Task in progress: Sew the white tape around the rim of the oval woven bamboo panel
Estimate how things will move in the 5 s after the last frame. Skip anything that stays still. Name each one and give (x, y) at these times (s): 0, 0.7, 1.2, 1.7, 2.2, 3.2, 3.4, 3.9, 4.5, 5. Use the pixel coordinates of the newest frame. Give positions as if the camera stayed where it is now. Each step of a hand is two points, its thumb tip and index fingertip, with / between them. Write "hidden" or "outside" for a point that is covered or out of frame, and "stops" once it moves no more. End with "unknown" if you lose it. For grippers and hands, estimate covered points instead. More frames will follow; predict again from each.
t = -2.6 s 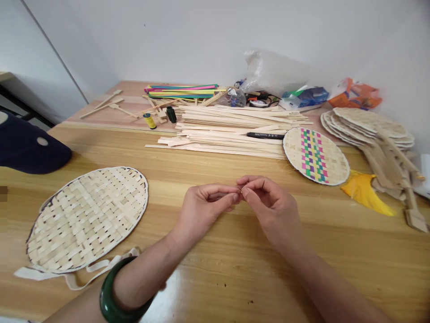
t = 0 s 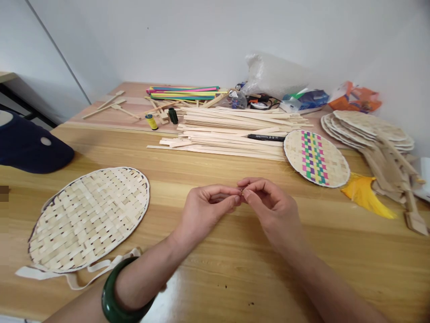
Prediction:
thin yellow thread: (241, 193) (240, 191) (244, 184) (263, 169) (261, 179) stops
left hand: (246, 198)/(243, 193) (245, 196)/(242, 193) (247, 180)/(241, 180) (273, 172)/(265, 171) (270, 184)/(262, 181) (265, 183)/(263, 181) (266, 183)/(264, 183) (267, 184)/(264, 182) (264, 185)/(263, 182) (264, 185)/(263, 182)
right hand: (245, 191)/(246, 199) (244, 188)/(243, 193) (252, 175)/(252, 181) (267, 168)/(263, 172) (265, 175)/(263, 180) (264, 177)/(264, 181) (263, 177)/(264, 181) stops

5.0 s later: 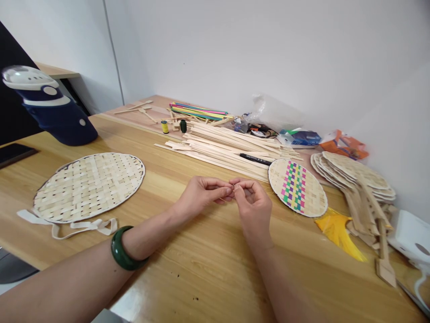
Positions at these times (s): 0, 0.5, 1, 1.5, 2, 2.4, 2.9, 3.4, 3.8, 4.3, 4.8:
thin yellow thread: (233, 187) (233, 187) (233, 187) (232, 187) (232, 187) (231, 188) (231, 188) (230, 178) (227, 169) (228, 164) (233, 162)
left hand: (235, 191)/(237, 189) (235, 191)/(236, 190) (234, 191)/(236, 190) (235, 189)/(236, 190) (234, 190)/(237, 190) (235, 191)/(235, 195) (232, 185)/(231, 190) (214, 165)/(216, 166) (197, 154)/(196, 155) (179, 145)/(179, 141) (175, 141)/(174, 136)
right hand: (235, 185)/(238, 190) (235, 185)/(237, 189) (234, 185)/(237, 190) (234, 184)/(233, 185) (241, 180)/(234, 186) (235, 181)/(235, 186) (248, 178)/(247, 184) (253, 179)/(253, 186) (251, 180)/(251, 187) (266, 180)/(265, 186) (284, 180)/(282, 181)

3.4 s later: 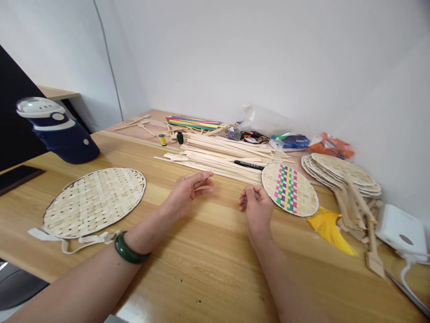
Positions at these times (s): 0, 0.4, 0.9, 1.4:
thin yellow thread: (225, 185) (222, 177) (223, 172) (227, 170)
left hand: (209, 174)/(212, 175) (194, 165)/(193, 166) (177, 158)/(177, 155) (173, 154)/(172, 151)
right hand: (246, 184)/(247, 191) (245, 185)/(246, 192) (259, 185)/(259, 190) (276, 183)/(275, 184)

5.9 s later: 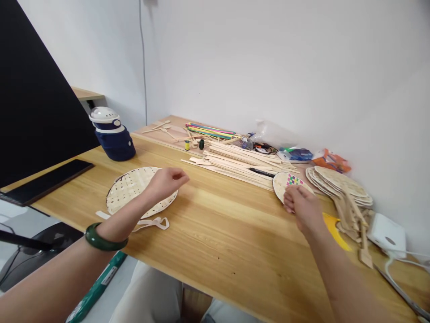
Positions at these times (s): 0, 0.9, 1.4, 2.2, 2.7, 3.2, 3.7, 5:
thin yellow thread: (235, 183) (249, 204) (245, 202) stops
left hand: (191, 179)/(188, 183) (252, 205)/(253, 206) (245, 199)/(242, 205) (242, 193)/(245, 188) (245, 204)/(245, 208) (246, 203)/(244, 208) (246, 205)/(245, 210) (246, 206)/(245, 213)
right hand: (283, 187)/(289, 192) (248, 206)/(251, 209) (250, 200)/(244, 208) (248, 202)/(247, 210) (251, 199)/(246, 208) (249, 205)/(246, 206) stops

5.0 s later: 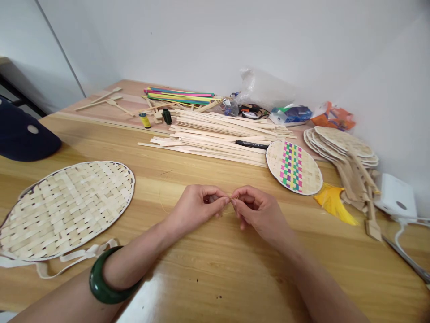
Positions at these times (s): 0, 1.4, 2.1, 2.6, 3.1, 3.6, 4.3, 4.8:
right hand: (233, 202)/(232, 203) (234, 201)/(238, 199) (236, 199)/(239, 199) (236, 200)/(238, 199) (236, 200)/(239, 199) (241, 193)/(231, 186) (234, 191)/(229, 205) (232, 197)/(230, 211)

